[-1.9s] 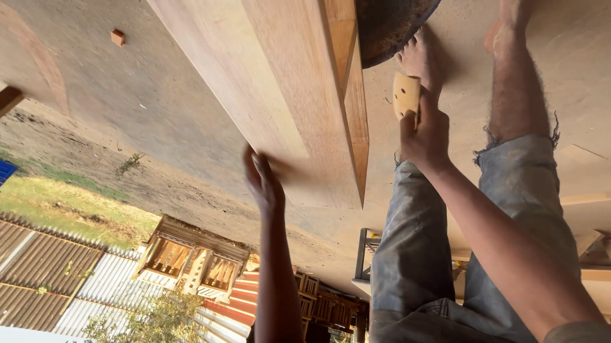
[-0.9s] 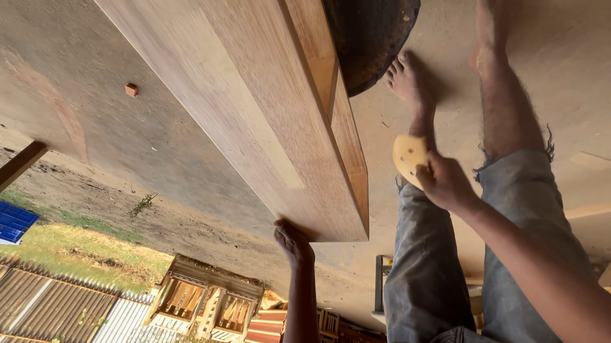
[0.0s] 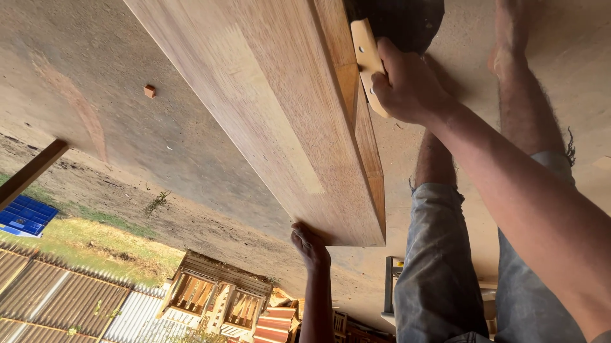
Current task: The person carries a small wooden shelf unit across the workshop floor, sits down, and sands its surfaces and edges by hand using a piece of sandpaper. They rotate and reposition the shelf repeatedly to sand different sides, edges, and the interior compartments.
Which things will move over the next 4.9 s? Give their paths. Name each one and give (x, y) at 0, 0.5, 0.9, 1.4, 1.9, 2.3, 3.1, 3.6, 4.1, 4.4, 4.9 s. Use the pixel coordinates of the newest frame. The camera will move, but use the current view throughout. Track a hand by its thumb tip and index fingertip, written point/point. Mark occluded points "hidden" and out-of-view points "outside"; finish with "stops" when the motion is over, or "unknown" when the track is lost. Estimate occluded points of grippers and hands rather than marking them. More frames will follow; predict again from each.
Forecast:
folded yellow sandpaper disc: (368, 63) (376, 158) (464, 33) outside outside (378, 80) outside outside outside outside hidden
left hand: (293, 225)/(311, 235) (295, 224)/(308, 231) (301, 214)/(310, 212) (267, 36)/(172, 13) (275, 14)/outside (272, 19)/outside (291, 18)/outside (313, 68)/(231, 45) (314, 90)/(231, 60) (319, 89)/(237, 60) (334, 81)/(251, 50)
right hand: (376, 74)/(379, 65) (395, 167)/(387, 149) (472, 48)/(462, 20) outside outside (391, 94)/(392, 85) outside outside outside outside unknown

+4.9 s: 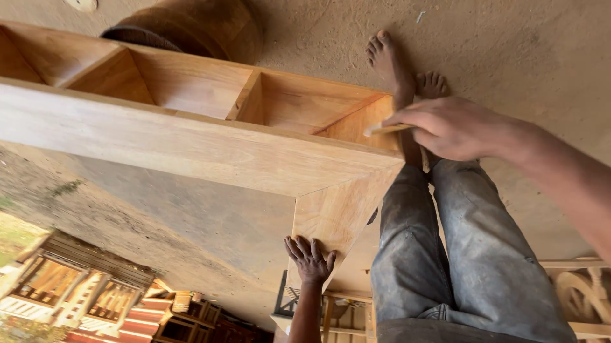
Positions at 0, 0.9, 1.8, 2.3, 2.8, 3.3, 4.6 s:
folded yellow sandpaper disc: (387, 129) (408, 114) (419, 131) (372, 113) (450, 95) (441, 150) (395, 71)
left hand: (334, 250)/(312, 239) (340, 259)/(317, 244) (349, 203)/(311, 174) (355, 206)/(318, 178) (375, 199)/(342, 172) (385, 193)/(356, 166) (399, 179)/(378, 147)
right hand: (416, 128)/(386, 118) (418, 141)/(408, 130) (426, 144)/(417, 136) (399, 140)/(377, 113) (466, 114)/(461, 99) (465, 138)/(435, 125) (406, 83)/(406, 82)

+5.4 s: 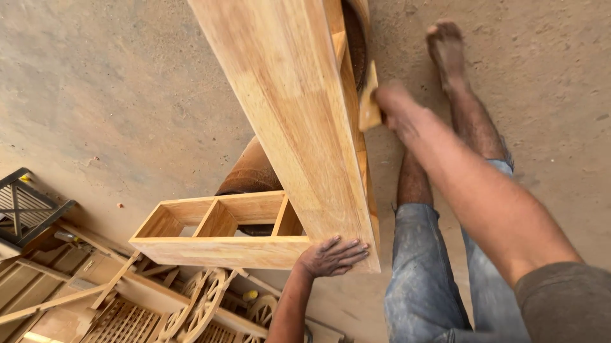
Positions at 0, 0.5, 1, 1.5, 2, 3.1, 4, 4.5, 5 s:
folded yellow sandpaper disc: (369, 99) (359, 133) (383, 78) (356, 71) (367, 127) (355, 34) outside outside outside
left hand: (352, 267)/(368, 252) (315, 96)/(246, 56) (318, 56)/(247, 20) (324, 57)/(252, 20) (323, 63)/(256, 29) (324, 62)/(255, 26) (323, 61)/(256, 27) (332, 57)/(265, 23) (331, 58)/(264, 24)
right hand: (377, 99)/(376, 99) (365, 145)/(367, 132) (384, 92)/(379, 79) (359, 94)/(356, 77) (372, 144)/(370, 128) (359, 54)/(355, 34) (345, 2)/(344, 1) outside outside

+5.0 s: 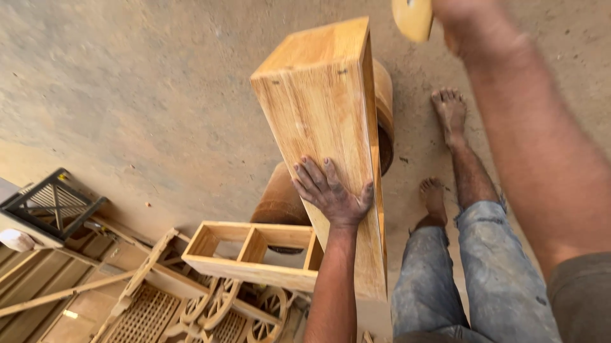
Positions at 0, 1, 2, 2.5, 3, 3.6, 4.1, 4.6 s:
folded yellow sandpaper disc: (412, 16) (422, 116) (401, 173) (403, 220) (370, 247) (374, 221) (383, 211) (357, 193)
left hand: (370, 180)/(326, 160) (359, 180)/(320, 159) (342, 182)/(309, 161) (342, 177)/(307, 156) (333, 166)/(297, 146) (316, 165)/(280, 139) (317, 163)/(279, 139) (323, 163)/(292, 141)
right hand: outside (421, 121)/(413, 108) (404, 185)/(398, 178) (408, 231)/(399, 219) (382, 272)/(374, 254) (377, 239)/(371, 220) (389, 225)/(388, 207) (374, 198)/(360, 191)

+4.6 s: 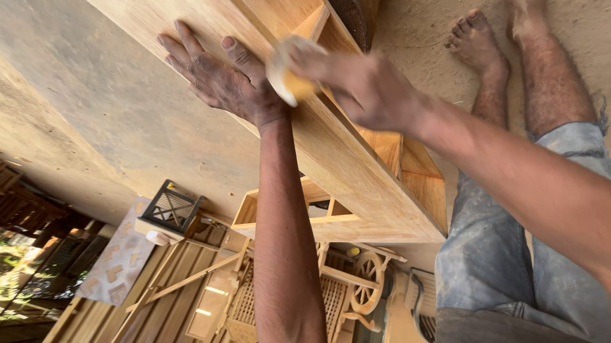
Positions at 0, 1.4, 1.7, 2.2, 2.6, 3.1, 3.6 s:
folded yellow sandpaper disc: (292, 71) (415, 221) (426, 231) outside outside (352, 84) (581, 10)
left hand: (229, 44)/(183, 31) (186, 30)/(146, 35) (175, 23)/(129, 19) (226, 19)/(177, 4) (248, 13)/(201, 0) (249, 13)/outside (260, 0)/outside
right hand: (332, 74)/(287, 62) (437, 236)/(424, 216) (437, 254)/(434, 233) (402, 4)/outside outside (398, 94)/(353, 81) (569, 30)/outside

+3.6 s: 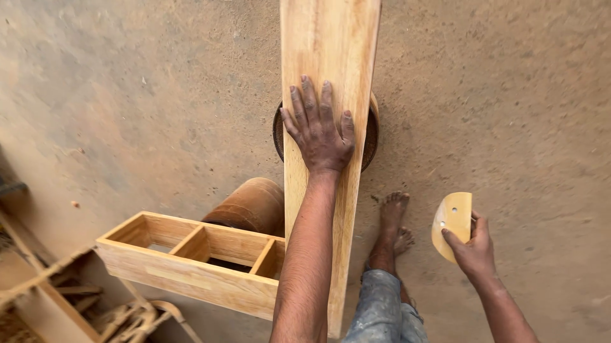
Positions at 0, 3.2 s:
left hand: (345, 110)/(326, 82) (349, 80)/(297, 68)
right hand: (446, 231)/(463, 214) (342, 115)/(328, 109)

